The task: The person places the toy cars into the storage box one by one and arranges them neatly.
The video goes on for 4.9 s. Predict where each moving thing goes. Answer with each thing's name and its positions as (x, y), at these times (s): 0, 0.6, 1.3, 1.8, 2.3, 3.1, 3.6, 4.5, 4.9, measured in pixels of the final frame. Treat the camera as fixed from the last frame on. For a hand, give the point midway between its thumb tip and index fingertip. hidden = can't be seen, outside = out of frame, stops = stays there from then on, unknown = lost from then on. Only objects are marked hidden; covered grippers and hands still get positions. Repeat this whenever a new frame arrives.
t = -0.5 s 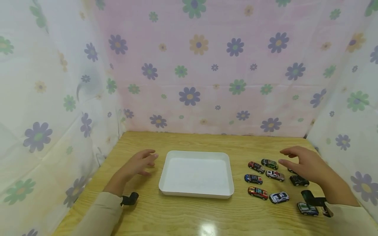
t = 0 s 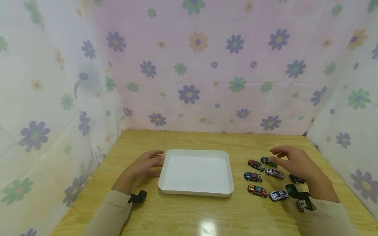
red and black toy car: (256, 165) (256, 165) (256, 163) (256, 164) (255, 164) (253, 160) (251, 158) (245, 156) (235, 153)
right hand: (264, 155) (254, 159) (250, 163) (253, 165) (252, 165) (251, 160) (249, 158) (242, 157) (233, 153)

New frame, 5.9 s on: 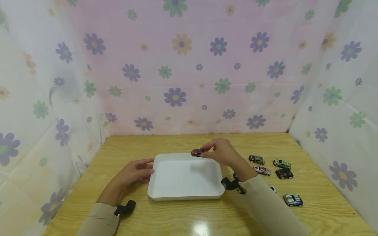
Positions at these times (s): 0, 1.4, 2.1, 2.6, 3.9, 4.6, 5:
red and black toy car: (199, 153) (179, 161) (172, 164) (169, 165) stops
right hand: (196, 153) (176, 161) (169, 165) (166, 165) stops

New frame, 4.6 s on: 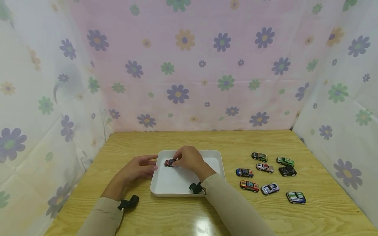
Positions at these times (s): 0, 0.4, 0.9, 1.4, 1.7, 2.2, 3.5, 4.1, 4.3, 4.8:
right hand: (169, 163) (169, 163) (169, 160) (174, 156) (183, 154) (207, 152) (238, 163) (241, 167) stops

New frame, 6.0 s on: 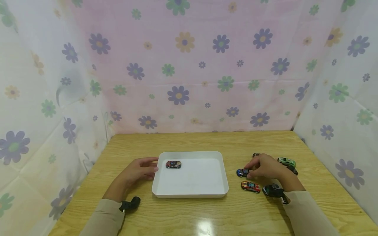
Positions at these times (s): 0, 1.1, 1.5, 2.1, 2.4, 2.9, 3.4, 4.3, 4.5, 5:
blue toy car: (245, 172) (240, 167) (234, 164) (223, 162) (216, 162) (207, 162) (199, 166) (184, 167) (182, 168) (176, 170)
right hand: (242, 172) (237, 167) (230, 164) (220, 162) (214, 162) (204, 163) (196, 166) (182, 168) (179, 168) (173, 170)

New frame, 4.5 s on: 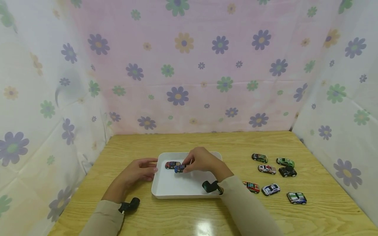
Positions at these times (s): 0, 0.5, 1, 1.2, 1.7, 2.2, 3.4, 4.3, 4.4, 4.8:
blue toy car: (181, 168) (175, 171) (173, 171) stops
right hand: (179, 169) (173, 171) (171, 172) (170, 173) (170, 173) (170, 175) (170, 168) (189, 162) (191, 163) (205, 163)

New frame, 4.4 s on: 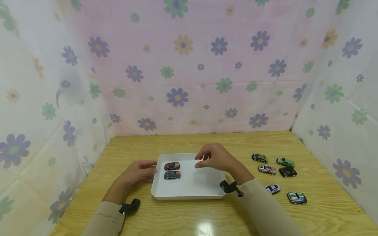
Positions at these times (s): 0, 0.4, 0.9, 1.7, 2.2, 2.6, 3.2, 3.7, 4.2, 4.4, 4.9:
orange and red toy car: (249, 187) (249, 187) (249, 187) (249, 187) (249, 186) (249, 185) (248, 183) (248, 182) (247, 181) (247, 179) (245, 175)
right hand: (192, 164) (205, 164) (223, 169) (242, 178) (244, 182) (245, 185) (246, 183) (245, 182) (244, 180) (245, 179) (242, 175)

